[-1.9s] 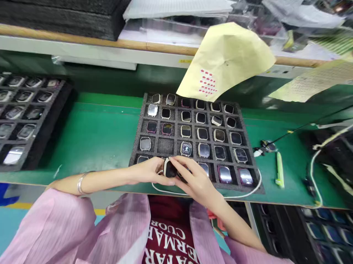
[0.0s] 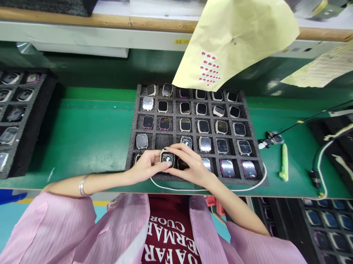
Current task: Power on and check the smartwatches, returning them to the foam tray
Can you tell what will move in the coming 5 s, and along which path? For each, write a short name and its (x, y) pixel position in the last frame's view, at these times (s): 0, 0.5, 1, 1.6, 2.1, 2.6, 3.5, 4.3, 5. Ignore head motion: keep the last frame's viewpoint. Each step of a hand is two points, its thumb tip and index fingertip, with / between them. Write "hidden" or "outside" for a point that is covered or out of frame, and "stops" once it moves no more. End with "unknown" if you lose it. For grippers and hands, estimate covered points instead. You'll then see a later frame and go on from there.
silver smartwatch: (167, 158) (170, 150) (166, 145) (163, 140) stops
silver smartwatch: (142, 142) (142, 142) (142, 142) (141, 167) (141, 165) (143, 165) (143, 169) (148, 140) (146, 141)
silver smartwatch with yellow tag: (138, 158) (138, 158) (138, 158) (138, 158) (138, 158) (138, 158) (138, 158) (138, 158) (139, 177)
black charging dock with white cable: hidden (163, 156) (139, 164) hidden hidden hidden hidden (129, 180) hidden
left hand: (174, 164)/(172, 160) (174, 169)/(171, 159) (144, 179)/(144, 174) (145, 186)/(146, 170) (145, 170)/(148, 167) (148, 168)/(149, 165) (148, 171)/(148, 170) (133, 191)/(140, 179) (146, 186)/(148, 176)
right hand: (166, 169)/(165, 149) (166, 156)/(168, 144) (148, 146)/(145, 137) (142, 174)/(138, 161) (142, 172)/(137, 161) (144, 173)/(140, 159) (142, 177)/(139, 161) (144, 167)/(146, 156) (143, 183)/(137, 171)

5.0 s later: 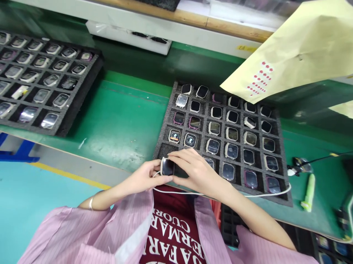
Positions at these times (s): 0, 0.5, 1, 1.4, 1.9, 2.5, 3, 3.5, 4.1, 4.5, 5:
silver smartwatch with yellow tag: (167, 167) (167, 168) (167, 168) (166, 169) (166, 170) (170, 154) (169, 154) (172, 156) stops
silver smartwatch: hidden hidden hidden hidden hidden hidden hidden (187, 159) (189, 171) (189, 173) (188, 174)
black charging dock with white cable: hidden hidden hidden hidden hidden (164, 179) (168, 184) (176, 167) hidden hidden hidden
left hand: (173, 177)/(173, 169) (173, 171)/(168, 173) (171, 170)/(166, 173) (171, 171)/(166, 173) (170, 172)/(166, 174) (170, 190)/(167, 185) (174, 195)/(173, 189) (182, 181)/(182, 171) (194, 179)/(192, 173) (192, 176)/(192, 173) (190, 177)/(188, 176)
right hand: (169, 174)/(166, 162) (168, 175)/(166, 162) (166, 179)/(166, 161) (166, 178)/(165, 160) (164, 179)/(165, 164) (167, 163)/(170, 148) (168, 160)/(168, 146) (185, 166)/(191, 158) (191, 177)/(188, 163) (187, 179)/(188, 165) (186, 181)/(188, 167)

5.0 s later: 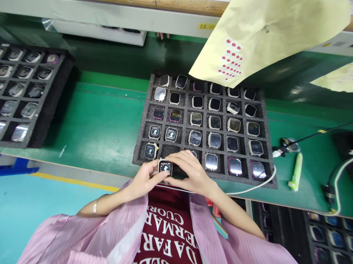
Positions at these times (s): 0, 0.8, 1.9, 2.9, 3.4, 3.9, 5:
silver smartwatch: (165, 168) (172, 158) stops
silver smartwatch: hidden (191, 159) (189, 163) (182, 166) (183, 166) (186, 166) (191, 162)
silver smartwatch: (199, 157) (199, 157) (199, 157) (199, 157) (199, 157) hidden (198, 167)
left hand: (169, 171)/(169, 170) (169, 185)/(171, 175) (195, 169)/(193, 164) (189, 171)/(186, 170) (188, 171)/(186, 170) (189, 176)/(185, 169) (218, 194)/(209, 171)
right hand: (165, 176)/(165, 161) (190, 162)/(187, 152) (194, 171)/(191, 155) (183, 177)/(184, 157) (184, 177)/(185, 158) (189, 175)/(191, 158) (214, 179)/(214, 165)

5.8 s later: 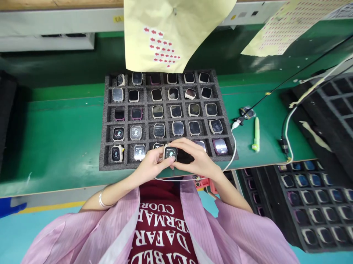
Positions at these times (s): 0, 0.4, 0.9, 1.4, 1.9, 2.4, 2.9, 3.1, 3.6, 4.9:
silver smartwatch: (170, 153) (171, 154) (186, 146) stops
purple smartwatch: (198, 146) (198, 146) (199, 147) (200, 149) (189, 157) (186, 157) (181, 160) (181, 160) (204, 147) (204, 147)
purple smartwatch: (220, 147) (220, 147) (220, 147) (220, 147) (220, 147) (220, 147) (220, 147) (220, 147) hidden (184, 157)
black charging dock with white cable: hidden hidden (170, 152) (186, 153) hidden hidden hidden hidden (182, 159) hidden
left hand: (178, 156)/(175, 156) (178, 158)/(176, 157) (181, 164)/(176, 157) (195, 167)/(190, 160) (197, 168)/(194, 155) (192, 161)/(189, 160) (186, 163)/(184, 161) (185, 165)/(184, 162) (191, 173)/(187, 164) (192, 162)/(192, 156)
right hand: (172, 161)/(168, 146) (172, 162)/(168, 145) (182, 155)/(180, 141) (203, 154)/(200, 143) (190, 165)/(186, 149) (182, 166)/(183, 149) (177, 169)/(179, 151) (177, 170)/(178, 152) (212, 156)/(208, 142) (185, 165)/(185, 149)

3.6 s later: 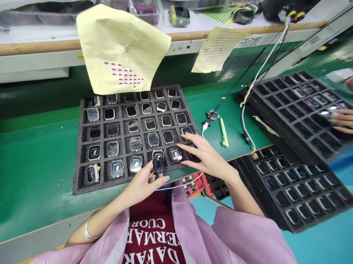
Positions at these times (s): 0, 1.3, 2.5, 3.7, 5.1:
purple smartwatch: hidden (161, 163) (163, 167) (166, 168) (185, 139)
left hand: (168, 176)/(165, 169) (166, 166)/(168, 161) (167, 170)/(167, 170) (170, 172)/(171, 166) (136, 170)/(145, 163)
right hand: (185, 157)/(179, 146) (161, 170)/(158, 155) (160, 181)/(158, 159) (163, 178)/(161, 160) (221, 118)/(219, 119)

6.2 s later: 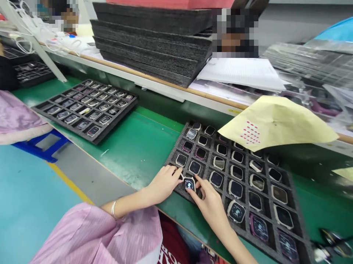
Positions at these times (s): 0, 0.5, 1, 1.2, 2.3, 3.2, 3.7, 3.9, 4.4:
silver smartwatch with yellow tag: (180, 176) (178, 176) (186, 185) (186, 183) (187, 189) (192, 192) (190, 190) stops
silver smartwatch: (189, 184) (195, 186) (210, 190) (212, 191) (214, 197) (229, 207) (222, 203) (220, 200) (225, 204)
left hand: (182, 180)/(184, 170) (186, 180)/(182, 177) (191, 178)/(192, 176) (193, 191)/(191, 177) (191, 195)/(195, 184) (197, 199)/(201, 186) (195, 196)/(198, 184) stops
right hand: (191, 185)/(193, 175) (192, 187)/(194, 178) (212, 194)/(206, 178) (216, 195)/(210, 178) (215, 203)/(211, 187) (229, 214)/(223, 193) (222, 209)/(217, 191) (220, 206)/(215, 189) (225, 211)/(222, 194)

